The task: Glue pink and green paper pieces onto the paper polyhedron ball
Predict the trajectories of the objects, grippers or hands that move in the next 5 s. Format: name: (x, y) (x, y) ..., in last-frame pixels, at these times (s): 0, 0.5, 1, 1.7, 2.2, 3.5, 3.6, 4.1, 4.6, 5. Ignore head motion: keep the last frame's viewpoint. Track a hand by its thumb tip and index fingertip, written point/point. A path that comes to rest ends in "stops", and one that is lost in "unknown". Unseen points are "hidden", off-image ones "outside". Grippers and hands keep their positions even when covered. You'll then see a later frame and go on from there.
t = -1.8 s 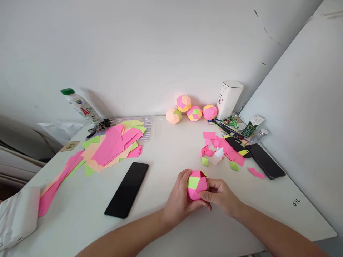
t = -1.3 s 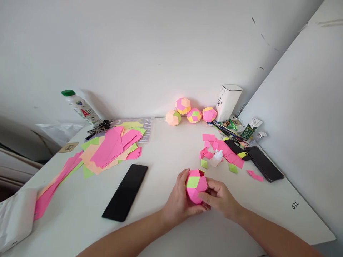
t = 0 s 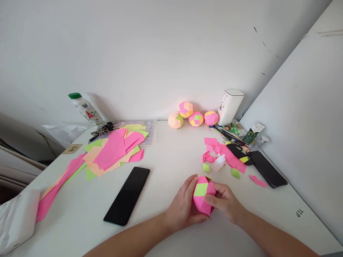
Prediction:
open pink and green paper ball: (204, 194) (204, 193) (204, 198) (201, 195) (204, 189) (194, 194) (194, 196) (181, 212) stops
bunch of folded pink paper pieces: (208, 158) (208, 158) (208, 158) (208, 158) (208, 158) (208, 158) (208, 158) (205, 166) (202, 173) (200, 170)
left hand: (208, 220)/(198, 178) (207, 215)/(200, 178) (208, 220)/(198, 176) (206, 214)/(196, 175) (202, 204)/(195, 174) (173, 172)/(184, 167) (170, 169)/(182, 166) (168, 162)/(183, 166) (174, 164)/(186, 173) (177, 166)/(188, 177)
right hand: (204, 196)/(204, 198) (206, 186)/(208, 197) (208, 188)/(215, 202) (203, 196)/(207, 208) (207, 191)/(209, 206) (206, 181)/(196, 178) (206, 180)/(197, 176) (194, 148)/(198, 147) (210, 175)/(208, 180) (226, 179)/(227, 170)

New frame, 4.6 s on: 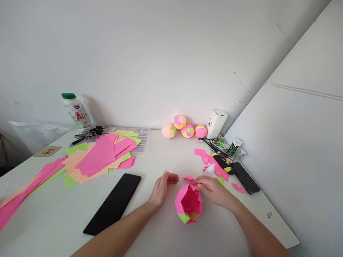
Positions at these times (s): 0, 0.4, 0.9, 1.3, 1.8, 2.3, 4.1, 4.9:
open pink and green paper ball: (188, 204) (188, 204) (188, 204) (188, 204) (189, 177) (190, 178) hidden (183, 177)
folded green paper piece: (221, 181) (218, 186) (191, 181) (193, 178) stops
left hand: (168, 170)/(178, 179) (171, 172)/(180, 182) (169, 170)/(179, 181) (170, 170)/(180, 181) (170, 172)/(181, 172) (173, 174)/(186, 174) unknown
right hand: (199, 180)/(197, 186) (212, 186)/(213, 178) (189, 183)/(189, 171) (194, 207)/(187, 192) (193, 191)/(190, 193) (191, 196)/(181, 189) (202, 189)/(198, 190) (198, 188)/(198, 186)

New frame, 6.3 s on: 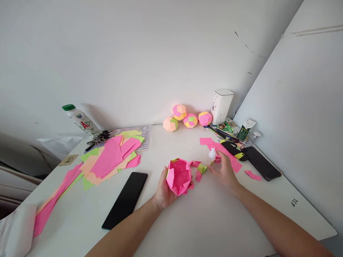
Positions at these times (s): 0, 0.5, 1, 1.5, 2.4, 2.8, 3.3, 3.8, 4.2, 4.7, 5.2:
small white glue bottle: (212, 156) (221, 160) (207, 177) (207, 176) (211, 176) stops
right hand: (210, 164)/(215, 153) (216, 164)/(213, 164) (206, 171)/(199, 178) (205, 173)/(201, 180) (210, 173)/(213, 171) stops

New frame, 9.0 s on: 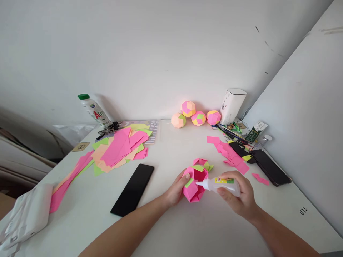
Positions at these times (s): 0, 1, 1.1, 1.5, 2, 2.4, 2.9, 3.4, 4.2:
right hand: (218, 186)/(221, 180) (218, 184)/(220, 179) (218, 184)/(220, 179) (219, 184)/(220, 179) (218, 184)/(219, 179) (219, 181)/(221, 177) (218, 184)/(220, 179) (218, 181)/(220, 176) (218, 175)/(219, 175)

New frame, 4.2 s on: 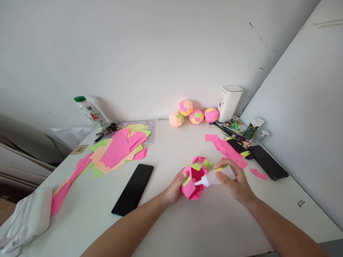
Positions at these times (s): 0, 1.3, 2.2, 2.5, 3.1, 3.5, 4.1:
open pink and green paper ball: (193, 181) (193, 182) (181, 167) (184, 170) (185, 169) (184, 168) (191, 179)
small white glue bottle: (217, 176) (215, 177) (219, 155) (222, 155) (228, 156) stops
left hand: (188, 171)/(200, 169) (188, 170)/(202, 170) (171, 156)/(187, 157) (174, 157)/(188, 157) (175, 159)/(188, 158) (171, 159)/(185, 158) (181, 173)/(195, 170)
right hand: (216, 171)/(217, 171) (214, 169)/(215, 172) (219, 160)/(221, 152) (222, 159)/(226, 153) (221, 158)/(228, 153) (229, 159)/(238, 148) (202, 175)/(202, 183)

